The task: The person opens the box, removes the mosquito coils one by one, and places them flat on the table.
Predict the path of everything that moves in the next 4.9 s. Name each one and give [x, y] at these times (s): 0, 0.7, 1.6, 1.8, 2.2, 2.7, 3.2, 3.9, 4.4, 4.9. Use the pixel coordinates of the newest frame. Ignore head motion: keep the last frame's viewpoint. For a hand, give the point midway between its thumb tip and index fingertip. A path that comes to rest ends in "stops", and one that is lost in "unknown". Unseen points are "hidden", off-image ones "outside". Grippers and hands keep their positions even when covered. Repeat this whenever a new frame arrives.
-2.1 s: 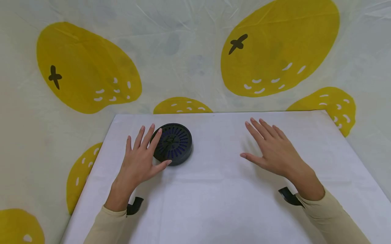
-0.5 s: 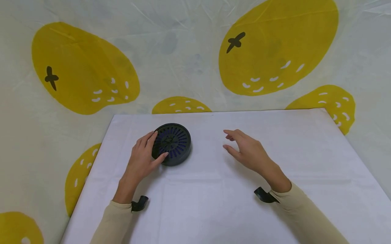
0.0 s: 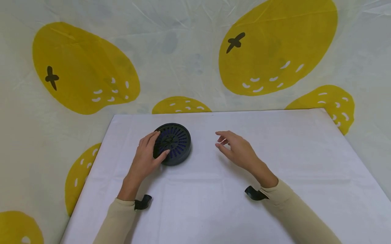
black round slotted lid: [171, 141] [171, 141] [171, 140] [171, 140] [171, 140] [169, 141] [166, 141] [163, 140] [159, 139] [153, 140]
left hand: [167, 142] [170, 140] [171, 140] [170, 140] [169, 138] [167, 139] [165, 138] [162, 138] [158, 136] [151, 137]
right hand: [220, 140] [206, 140] [194, 141] [194, 140] [193, 140] stops

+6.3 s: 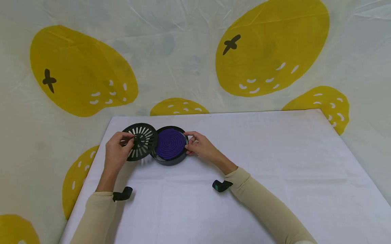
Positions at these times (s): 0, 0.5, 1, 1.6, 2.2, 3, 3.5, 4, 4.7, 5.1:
black round slotted lid: [138, 141] [135, 141] [132, 142] [131, 144] [129, 146] stops
left hand: [136, 138] [132, 138] [130, 139] [127, 140] [126, 142] [126, 145] [127, 145] [129, 144] [140, 139] [146, 141]

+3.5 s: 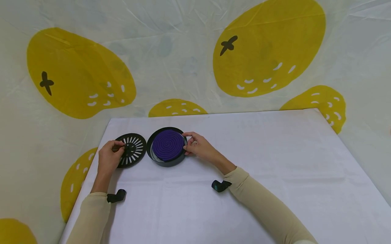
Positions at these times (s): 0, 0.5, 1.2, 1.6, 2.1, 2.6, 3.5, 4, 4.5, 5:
left hand: [125, 146] [127, 145] [138, 141] [145, 142] [149, 144] [151, 146] [152, 143] stops

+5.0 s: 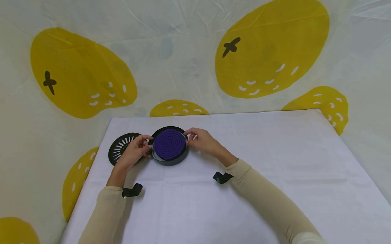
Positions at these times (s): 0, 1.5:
right hand: [189, 139] [178, 133]

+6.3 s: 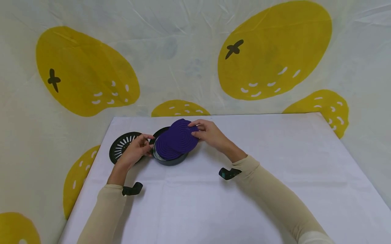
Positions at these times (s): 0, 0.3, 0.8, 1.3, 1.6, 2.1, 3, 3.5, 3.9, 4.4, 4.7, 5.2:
purple mosquito coil: [183, 136] [188, 133] [194, 130] [198, 128] [202, 127] [203, 126] [205, 128] stops
right hand: [194, 131] [199, 128] [205, 126] [210, 124] [213, 122] [214, 120] [215, 123] [218, 124] [219, 125] [221, 125] [222, 126] [218, 125]

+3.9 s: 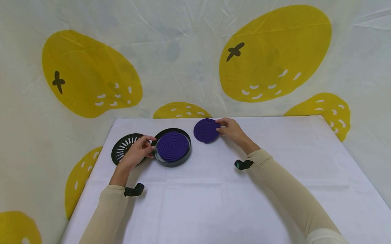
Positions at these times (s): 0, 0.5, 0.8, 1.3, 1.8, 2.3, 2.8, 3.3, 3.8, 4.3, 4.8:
right hand: [221, 127] [223, 127] [223, 127] [220, 127] [210, 129] [201, 132] [193, 135] [187, 136] [184, 137] stops

